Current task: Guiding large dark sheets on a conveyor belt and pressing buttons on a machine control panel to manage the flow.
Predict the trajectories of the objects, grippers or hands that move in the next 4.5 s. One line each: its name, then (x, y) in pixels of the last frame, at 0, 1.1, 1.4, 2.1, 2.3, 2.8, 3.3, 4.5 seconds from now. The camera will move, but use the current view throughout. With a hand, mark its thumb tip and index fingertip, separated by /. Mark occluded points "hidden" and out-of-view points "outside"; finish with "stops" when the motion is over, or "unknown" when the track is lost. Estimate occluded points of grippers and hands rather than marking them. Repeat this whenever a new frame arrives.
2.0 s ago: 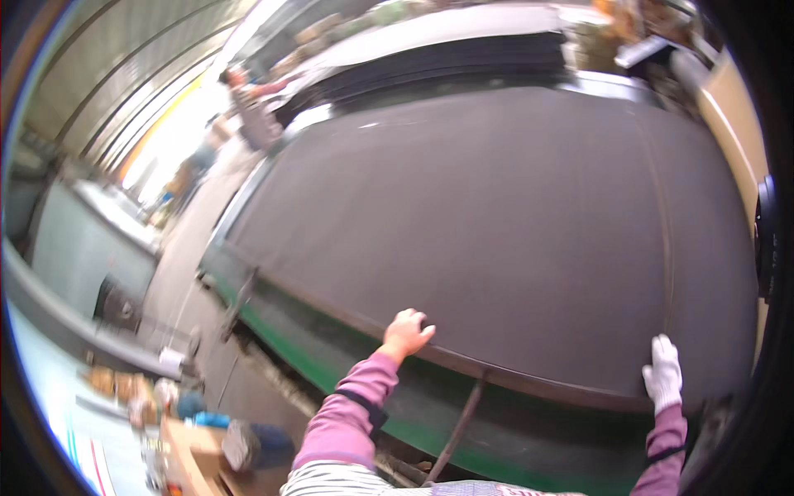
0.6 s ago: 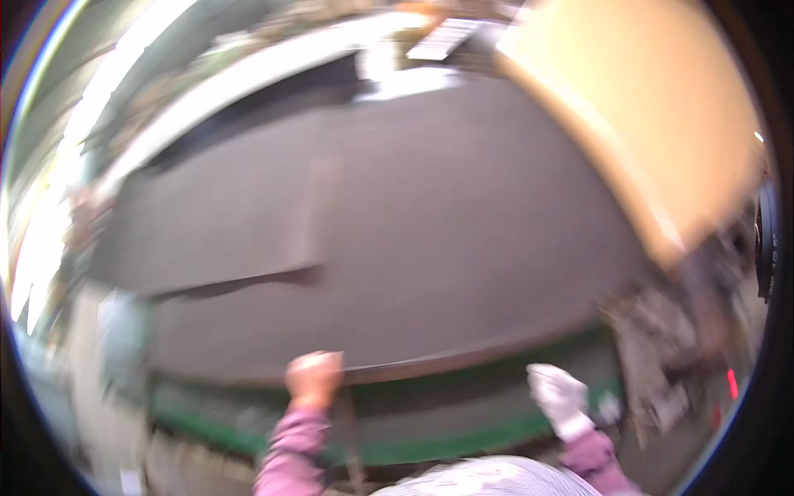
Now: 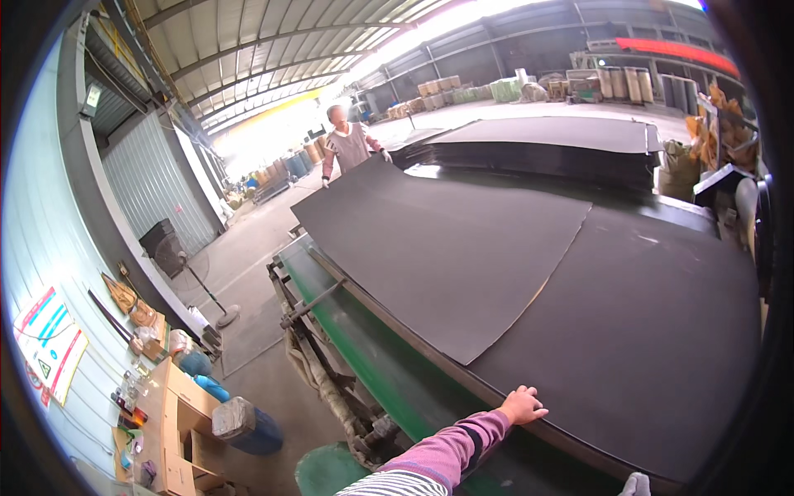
large dark sheet: (620, 335) (653, 370) hidden hidden hidden hidden hidden hidden
large dark sheet: (428, 248) (428, 248) (510, 285) (506, 287) (568, 295) (634, 350) (649, 359) (659, 362)
left hand: (546, 413)/(540, 409) (570, 423)/(571, 413) (476, 366)/(471, 346) (476, 376)/(467, 368) (498, 396)/(502, 384) (541, 435)/(548, 419) (557, 418)/(545, 411) (538, 397)/(533, 396)
right hand: (634, 476)/(631, 476) (627, 480)/(635, 468) (604, 441)/(613, 424) (635, 459)/(653, 429) (660, 468)/(674, 445) outside outside outside

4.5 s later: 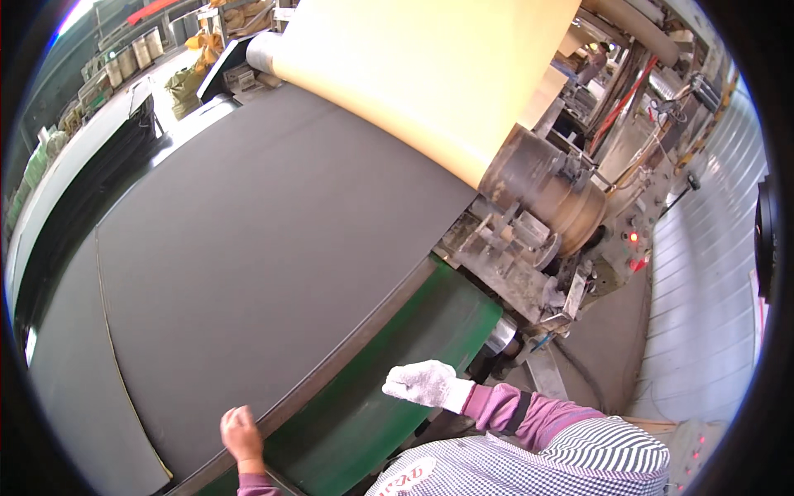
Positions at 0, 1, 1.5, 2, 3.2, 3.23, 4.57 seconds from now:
large dark sheet: (267, 254) (336, 173) (336, 173) (336, 173) hidden hidden hidden
large dark sheet: (74, 372) (117, 397) (121, 407) (162, 338) (230, 281) (227, 275) (222, 284)
left hand: (242, 409)/(242, 410) (191, 463)/(170, 466) (187, 460)/(183, 468) (225, 467)/(219, 458) (257, 426)/(248, 429) (263, 421)/(253, 424) (229, 432)/(228, 439)
right hand: (388, 389)/(397, 386) (273, 399)/(259, 379) (346, 336)/(320, 317) (373, 288)/(360, 274) (412, 406)/(420, 406) (407, 407)/(414, 406) (368, 392)/(370, 390)

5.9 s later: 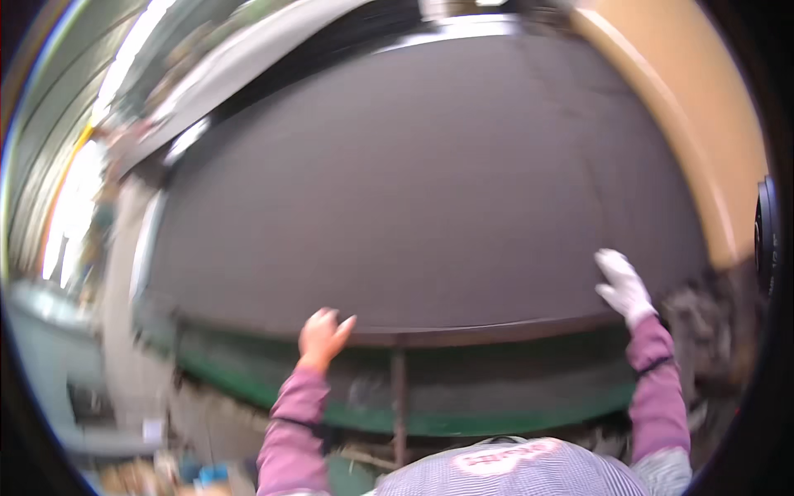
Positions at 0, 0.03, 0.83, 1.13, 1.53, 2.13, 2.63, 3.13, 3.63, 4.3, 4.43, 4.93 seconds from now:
large dark sheet: (385, 186) (381, 183) (544, 166) (512, 166) (467, 151) (452, 157) (508, 165) (611, 141) (611, 141) (611, 141) (611, 141) hidden
large dark sheet: hidden hidden (214, 188) (214, 188) (214, 188) (214, 188) (214, 188) (214, 188) (309, 181) (373, 170) (428, 157) (536, 157)
left hand: (349, 317)/(334, 314) (345, 323)/(332, 318) (497, 319)/(484, 294) (393, 289)/(384, 279) (454, 300)/(431, 300) (449, 300)/(437, 291) (377, 293)/(367, 287) (350, 282)/(342, 272) (334, 314)/(324, 302) (324, 306)/(313, 296) (341, 310)/(333, 298) (423, 310)/(420, 291)
right hand: (605, 288)/(603, 256) (598, 285)/(597, 253) (573, 385)/(576, 375) (552, 410)/(553, 408) (560, 393)/(559, 400) (575, 372)/(573, 376) (560, 387)/(564, 390) (527, 303)/(525, 279) (459, 287)/(469, 255) (578, 242)/(576, 235) (562, 272)/(568, 256) (643, 261)/(648, 242)

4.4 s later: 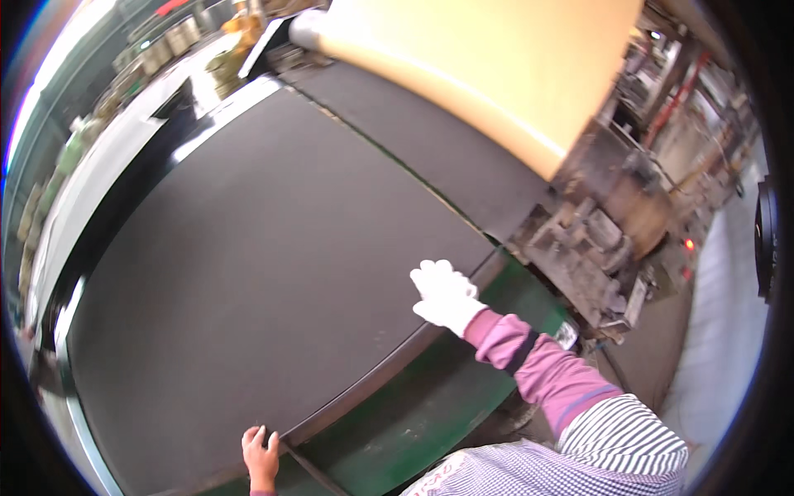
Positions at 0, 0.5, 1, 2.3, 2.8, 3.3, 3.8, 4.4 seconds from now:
large dark sheet: (254, 273) (346, 217) (313, 252) (261, 265) (429, 131) stops
large dark sheet: hidden (113, 397) (113, 397) (113, 397) (113, 397) (185, 327) (205, 309) (271, 271)
left hand: (274, 436)/(262, 429) (332, 402)/(319, 388) (276, 434)/(274, 435) (290, 405)/(290, 411) (228, 420)/(223, 422) (253, 430)/(242, 431) (231, 449)/(227, 449) (311, 412)/(301, 401)
right hand: (427, 300)/(425, 283) (502, 232)/(498, 212) (465, 341)/(464, 340) (478, 353)/(482, 359) (428, 342)/(418, 334) (360, 367)/(348, 341) (432, 293)/(412, 265) (503, 387)/(499, 375)

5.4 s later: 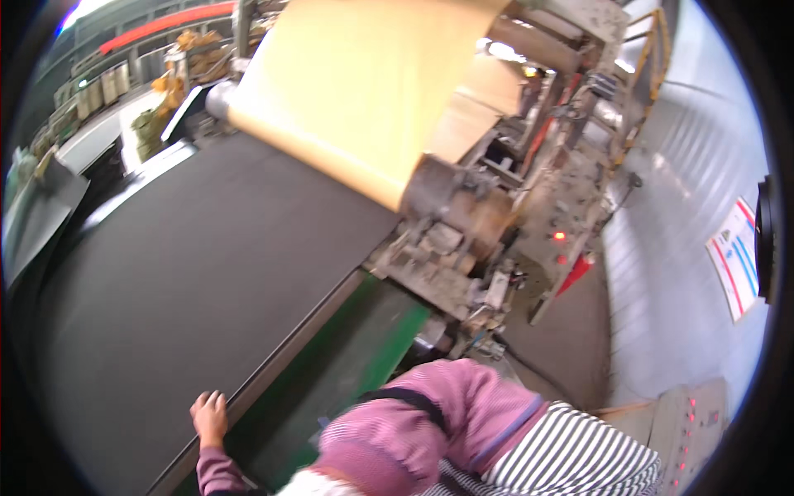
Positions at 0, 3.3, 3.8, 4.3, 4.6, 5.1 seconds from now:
large dark sheet: (198, 285) (309, 198) (310, 199) (309, 195) (316, 188) (316, 188)
large dark sheet: (37, 223) (37, 223) (37, 223) (37, 223) (37, 223) (198, 257)
left hand: (218, 401)/(214, 394) (338, 274)/(330, 255) (340, 262)/(336, 254) (343, 261)/(339, 254) (223, 341)/(205, 338) (214, 405)/(205, 396)

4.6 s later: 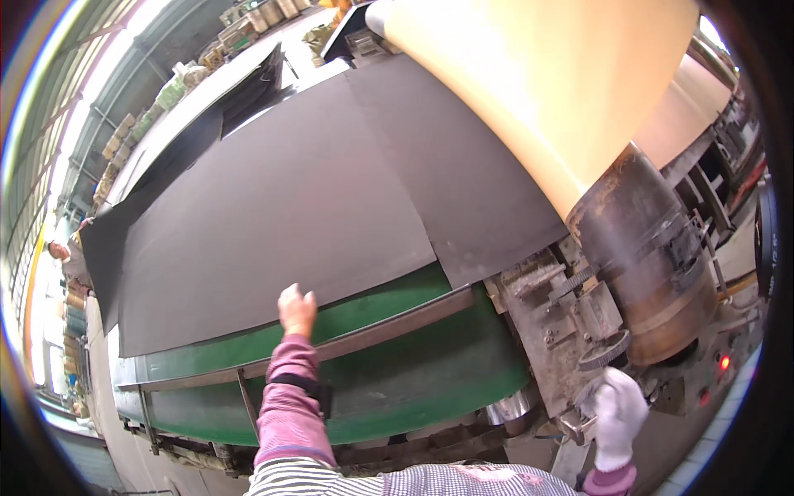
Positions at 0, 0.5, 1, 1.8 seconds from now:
large dark sheet: (273, 211) (241, 243) (256, 227) (302, 224)
left hand: (309, 293)/(294, 284) (277, 341)/(275, 330) (256, 350)/(250, 346) (246, 353)/(243, 343)
right hand: (605, 390)/(608, 377) (425, 290)/(440, 261) (459, 261)/(463, 262) (428, 288)/(435, 273)

